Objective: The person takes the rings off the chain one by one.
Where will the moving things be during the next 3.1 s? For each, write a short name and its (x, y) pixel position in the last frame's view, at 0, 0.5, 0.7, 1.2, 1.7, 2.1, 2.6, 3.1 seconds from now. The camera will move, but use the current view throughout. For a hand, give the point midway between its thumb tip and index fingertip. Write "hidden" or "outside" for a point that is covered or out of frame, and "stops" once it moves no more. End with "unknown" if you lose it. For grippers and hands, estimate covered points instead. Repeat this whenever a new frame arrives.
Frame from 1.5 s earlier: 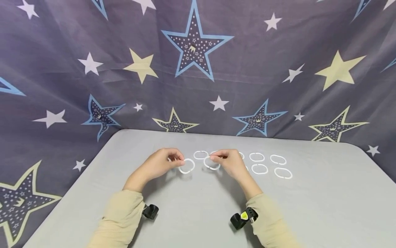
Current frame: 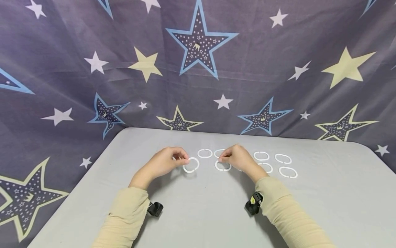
white plastic oval ring: (191, 165) (191, 165) (191, 165) (192, 163) (196, 164) (199, 163) (204, 165) (204, 165)
left hand: (185, 161) (186, 162) (186, 162) (186, 159) (190, 160) (195, 159) (201, 160) (202, 161)
right hand: (216, 160) (216, 159) (217, 157) (223, 158) (231, 161) (235, 162) stops

